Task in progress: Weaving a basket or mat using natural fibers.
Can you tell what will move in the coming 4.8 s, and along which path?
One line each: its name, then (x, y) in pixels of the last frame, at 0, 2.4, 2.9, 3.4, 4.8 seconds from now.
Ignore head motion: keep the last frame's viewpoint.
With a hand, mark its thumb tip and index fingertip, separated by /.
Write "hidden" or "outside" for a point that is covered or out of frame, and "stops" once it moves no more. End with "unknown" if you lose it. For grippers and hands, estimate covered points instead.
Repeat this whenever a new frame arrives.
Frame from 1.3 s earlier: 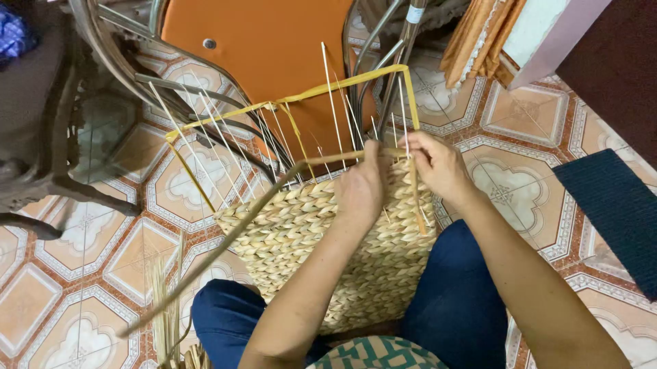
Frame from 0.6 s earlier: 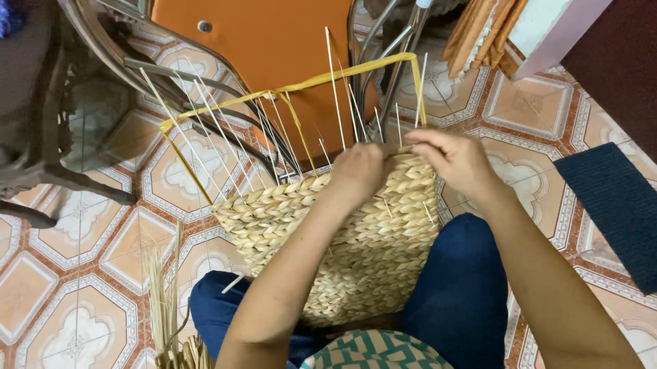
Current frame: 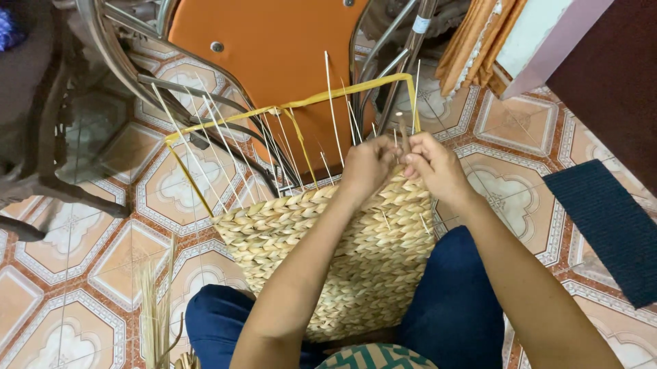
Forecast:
woven basket on yellow wire frame: (328, 244) hidden hidden (354, 242) (345, 241)
thin tapered dried fiber strand: hidden hidden hidden (382, 249) (381, 276)
long thick dried fiber strand: hidden outside outside (38, 271) (293, 227)
left hand: (398, 156)/(399, 153) (187, 351)/(185, 355) (130, 313)/(131, 313) (114, 275)/(125, 255) (428, 197)/(411, 159)

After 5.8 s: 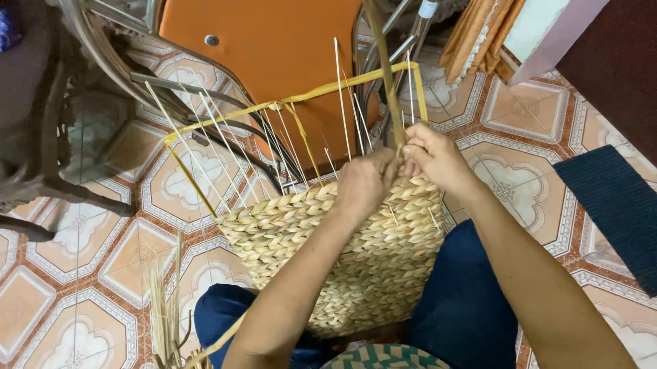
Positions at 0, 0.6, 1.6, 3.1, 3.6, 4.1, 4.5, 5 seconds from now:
woven basket on yellow wire frame: (334, 241) (340, 233) (340, 236) (343, 232) stops
thin tapered dried fiber strand: (386, 72) (276, 220) hidden (254, 294) (213, 230) (373, 71) (244, 175) (253, 235)
long thick dried fiber strand: (224, 336) hidden (223, 68) (261, 271) (228, 279) (253, 249) (228, 317) (268, 272)
left hand: (392, 161)/(392, 166) (398, 183)/(377, 170) (385, 157)/(375, 153) (369, 180)/(369, 159) (358, 172)/(349, 167) (371, 160)/(374, 156) (357, 162)/(350, 158) (360, 184)/(361, 167)
right hand: (404, 150)/(400, 145) (401, 146)/(404, 143) (392, 151)/(393, 145) (390, 150)/(390, 145) (373, 170)/(371, 156) (387, 153)/(385, 146) (382, 159)/(373, 159) (379, 153)/(380, 147)

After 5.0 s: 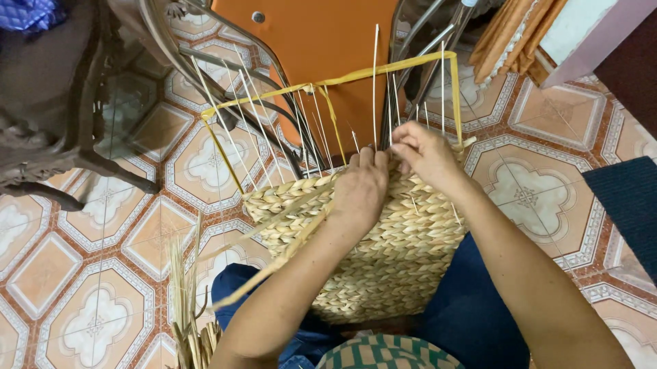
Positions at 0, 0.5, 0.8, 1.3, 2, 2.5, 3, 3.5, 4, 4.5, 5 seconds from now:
thin tapered dried fiber strand: (267, 223) (252, 219) (251, 245) (253, 299) (298, 174) (326, 97) (273, 183) (270, 188) (262, 235) (254, 282) (265, 271)
long thick dried fiber strand: (279, 260) (247, 133) (243, 56) (252, 215) (255, 248) (254, 235) (250, 219) (246, 202) (241, 184) (287, 50) (347, 37)
left hand: (374, 179)/(376, 163) (377, 167)/(370, 157) (378, 155)/(375, 154) (349, 177)/(349, 162) (344, 180)/(343, 169) (356, 167)/(351, 159) (354, 166)/(349, 160) (355, 190)/(357, 161) (339, 172)/(324, 170) (347, 176)/(346, 170) (343, 140)/(327, 142)
right hand: (394, 149)/(396, 144) (382, 161)/(383, 155) (388, 153)/(387, 148) (385, 161)/(374, 157) (388, 147)/(386, 146) (375, 156)/(374, 152) (371, 160)/(363, 157) (372, 151)/(375, 147) (357, 167)/(359, 158) (360, 152)/(363, 144) (361, 159)/(362, 154)

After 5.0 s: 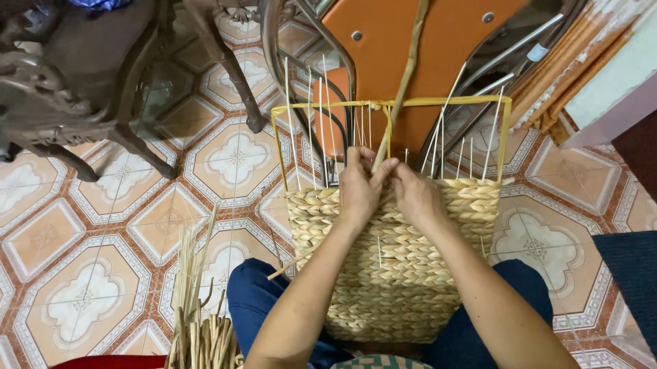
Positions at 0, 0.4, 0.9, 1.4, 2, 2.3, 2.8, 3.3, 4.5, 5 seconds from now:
thin tapered dried fiber strand: (282, 270) (385, 200) (378, 211) (364, 227) (349, 245) (363, 225) (350, 237) (337, 248) hidden (274, 209)
long thick dried fiber strand: (410, 67) (418, 99) (408, 109) (376, 136) (291, 230) (247, 240) (272, 216) (408, 100) (233, 214) (341, 131)
left hand: (387, 158)/(371, 157) (367, 177)/(360, 165) (359, 189)/(360, 187) (349, 204)/(355, 201) (278, 229)/(284, 224) (342, 242)/(324, 230) (359, 191)/(358, 184) (380, 181)/(377, 179) (344, 184)/(336, 172) (363, 175)/(363, 175)
right hand: (396, 180)/(397, 176) (402, 182)/(400, 167) (413, 182)/(413, 169) (408, 189)/(405, 174) (402, 186)/(398, 170) (399, 184)/(395, 166) (386, 190)/(381, 172) (393, 177)/(390, 174) (363, 186)/(364, 178) (380, 172)/(377, 165)

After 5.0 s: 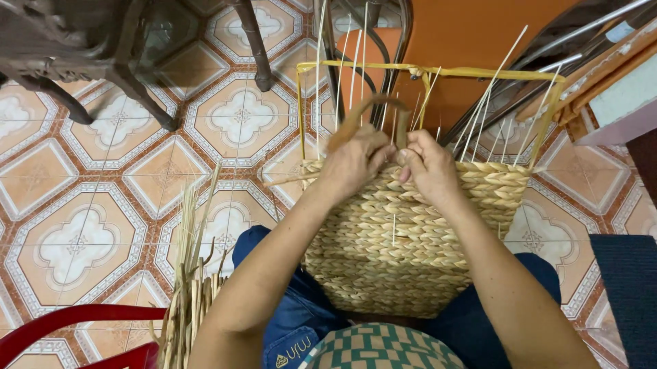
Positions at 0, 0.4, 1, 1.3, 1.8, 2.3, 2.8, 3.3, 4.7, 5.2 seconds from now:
thin tapered dried fiber strand: (289, 179) (286, 185) (281, 194) (324, 104) (364, 104) (293, 160) hidden hidden (342, 116) (300, 149)
long thick dried fiber strand: (370, 103) (274, 164) (253, 174) (243, 162) (249, 193) (241, 213) (237, 161) (389, 68) (248, 179) (244, 199)
left hand: (389, 153)/(387, 153) (357, 163)/(346, 152) (349, 178)/(360, 153) (375, 160)/(361, 152) (378, 165)/(372, 165) (352, 169)/(345, 158) (346, 162)/(345, 154) (360, 148)/(358, 145) (344, 149)/(343, 142) (338, 163)/(335, 151)
right hand: (404, 152)/(401, 144) (393, 162)/(386, 154) (401, 143)/(399, 140) (375, 158)/(373, 152) (386, 153)/(381, 148) (376, 150)/(376, 147) (364, 163)/(362, 154) (374, 149)/(373, 146) (362, 150)/(362, 145) (359, 156)/(352, 152)

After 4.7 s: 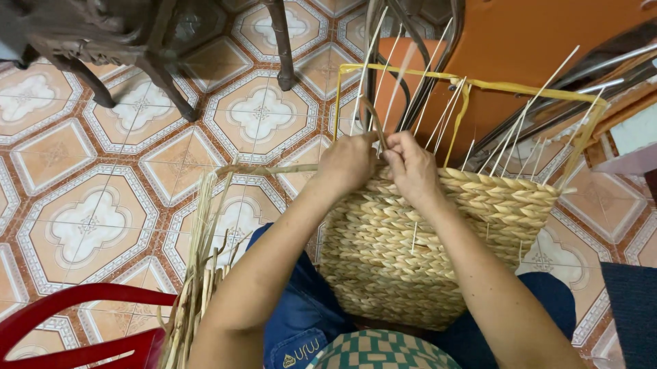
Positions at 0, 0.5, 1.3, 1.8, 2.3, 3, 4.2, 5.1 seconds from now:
woven basket on yellow wire frame: (431, 225) (430, 225) (431, 218) (435, 224) (424, 224) (414, 232) stops
thin tapered dried fiber strand: (373, 116) (328, 145) (341, 158) (343, 162) (346, 159) (362, 160) (364, 155) (367, 153)
long thick dried fiber strand: (275, 169) (269, 189) (299, 181) (298, 185) (304, 179) (328, 178) (331, 173) (335, 171)
brownish dried fiber strand: hidden hidden hidden hidden hidden hidden (185, 330) (153, 246)
left hand: (373, 149)/(372, 142) (367, 161)/(364, 150) (357, 212)/(351, 189) (362, 182)/(358, 167) (260, 216)/(255, 209) (230, 248)/(223, 247) (239, 267)/(235, 265) (94, 212)/(110, 212)
right hand: (388, 152)/(389, 147) (384, 157)/(377, 153) (380, 148)/(382, 145) (378, 151)/(381, 146) (387, 151)/(388, 149) (407, 155)/(406, 161) (408, 154)/(406, 160) (407, 147)/(402, 147)

